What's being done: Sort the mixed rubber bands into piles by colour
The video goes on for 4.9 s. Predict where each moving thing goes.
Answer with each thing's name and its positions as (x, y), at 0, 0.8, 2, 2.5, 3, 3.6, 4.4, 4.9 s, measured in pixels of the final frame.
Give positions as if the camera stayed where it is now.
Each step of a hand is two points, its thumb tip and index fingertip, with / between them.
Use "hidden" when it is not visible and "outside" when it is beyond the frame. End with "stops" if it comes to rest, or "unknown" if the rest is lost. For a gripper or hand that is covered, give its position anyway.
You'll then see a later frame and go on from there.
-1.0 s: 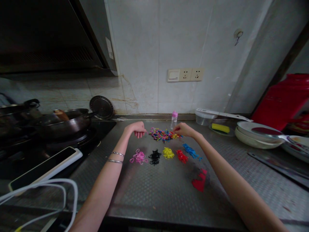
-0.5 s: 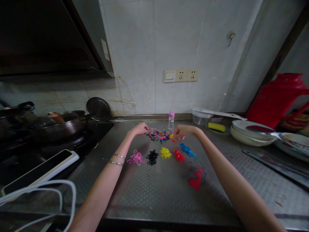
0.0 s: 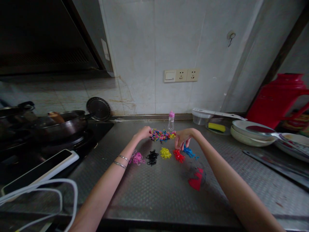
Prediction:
left hand: (152, 136)/(152, 136) (151, 136)/(151, 137) (133, 158)/(133, 158) (144, 133)/(144, 136) (145, 133)/(146, 133) (144, 134)/(146, 133) (144, 137)/(143, 137) (143, 141)/(142, 140)
right hand: (179, 150)/(178, 150) (178, 143)/(177, 143) (164, 138)/(161, 139) (165, 137)/(163, 137) (165, 138)/(163, 137) (146, 148)/(141, 148) (164, 136)/(162, 135) (160, 138)/(156, 138)

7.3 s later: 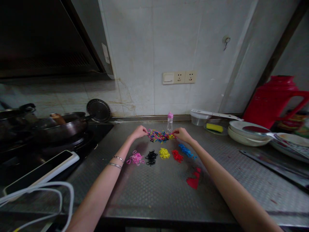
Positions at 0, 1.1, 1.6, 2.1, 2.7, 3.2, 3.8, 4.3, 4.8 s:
black rubber band: hidden hidden (168, 132) (154, 147) hidden hidden hidden hidden hidden
left hand: (148, 134)/(148, 135) (150, 141)/(150, 142) (148, 138)/(149, 139) (149, 141)/(151, 141) (149, 141)/(151, 142) (150, 149)/(150, 149) (152, 140)/(151, 141) (149, 135)/(149, 136) (151, 139)/(151, 140)

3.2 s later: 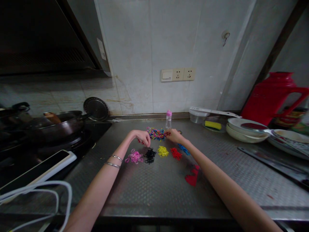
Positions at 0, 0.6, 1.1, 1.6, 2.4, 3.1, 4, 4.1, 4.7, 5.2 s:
left hand: (148, 147)/(148, 147) (150, 138)/(150, 139) (148, 133)/(148, 134) (150, 137)/(150, 138) (151, 136)/(151, 137) (137, 147)/(137, 147) (155, 135)/(156, 136) (157, 135)/(158, 135) stops
right hand: (168, 136)/(163, 135) (166, 137)/(161, 136) (162, 136)/(157, 134) (158, 143)/(151, 141) (169, 135)/(165, 134) (167, 139)/(162, 138) (166, 139)/(162, 141) (166, 139)/(163, 140) (185, 139)/(180, 138) (184, 133)/(182, 133)

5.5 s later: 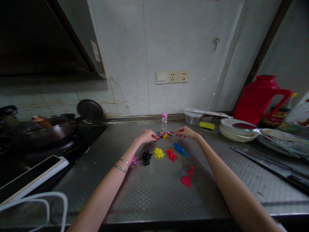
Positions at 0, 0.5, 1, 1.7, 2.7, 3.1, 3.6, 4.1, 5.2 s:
blue rubber band: hidden hidden hidden (159, 130) (170, 138) (178, 146) hidden hidden hidden
left hand: (156, 140)/(158, 140) (156, 139)/(157, 140) (157, 134)/(157, 134) (159, 129)/(159, 129) (169, 139)/(169, 140) (178, 144)/(179, 145) (162, 129)/(162, 131) (153, 134)/(153, 136) (153, 143)/(155, 143)
right hand: (177, 135)/(175, 135) (176, 135)/(173, 135) (172, 133)/(170, 133) (157, 134)/(155, 128) (169, 129)/(168, 127) (170, 129)/(168, 127) (168, 131)/(167, 132) (166, 145)/(167, 147) (161, 139)/(157, 139)

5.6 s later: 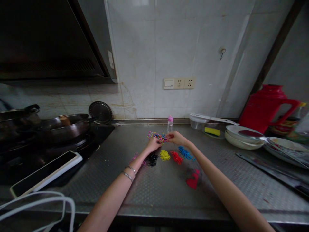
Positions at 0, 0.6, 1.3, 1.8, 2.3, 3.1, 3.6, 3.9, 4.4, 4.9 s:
yellow rubber band: hidden (173, 143) (168, 151) hidden hidden hidden hidden hidden hidden hidden
left hand: (161, 145)/(162, 145) (161, 145)/(162, 146) (162, 147)/(161, 148) (159, 140)/(156, 143) (156, 138)/(153, 142) (152, 135)/(151, 138) (152, 134)/(151, 137) (152, 135)/(151, 137) (152, 136)/(151, 139) (163, 138)/(163, 138)
right hand: (168, 141)/(165, 139) (175, 145)/(172, 145) (171, 150)/(169, 152) (172, 152)/(169, 153) (173, 151)/(170, 155) (187, 138)/(185, 136) (182, 139)/(182, 137) (184, 139)/(184, 138) (179, 133)/(178, 134) (169, 135)/(169, 136)

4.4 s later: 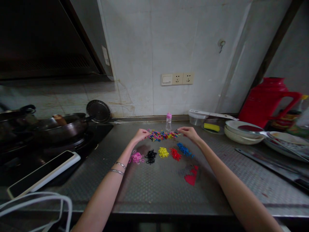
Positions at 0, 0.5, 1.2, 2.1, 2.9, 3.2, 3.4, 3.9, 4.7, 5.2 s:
black rubber band: hidden (163, 134) (161, 135) (151, 146) hidden hidden hidden hidden hidden hidden
yellow rubber band: hidden hidden hidden hidden hidden hidden (171, 135) (164, 148) hidden hidden
left hand: (151, 134)/(150, 137) (161, 136)/(161, 136) (159, 136)/(159, 138) (151, 145)/(150, 146) (150, 135)/(149, 138) (150, 135)/(149, 138) (150, 135)/(149, 138) (152, 140)/(153, 140) (153, 140)/(154, 141) (158, 146)/(159, 147)
right hand: (178, 130)/(177, 131) (168, 132)/(167, 133) (164, 134)/(164, 135) (182, 136)/(181, 136) (180, 138)/(177, 138) (180, 135)/(176, 135) (175, 136)/(171, 135) (169, 145)/(164, 149) (178, 136)/(173, 136) (185, 133)/(182, 132)

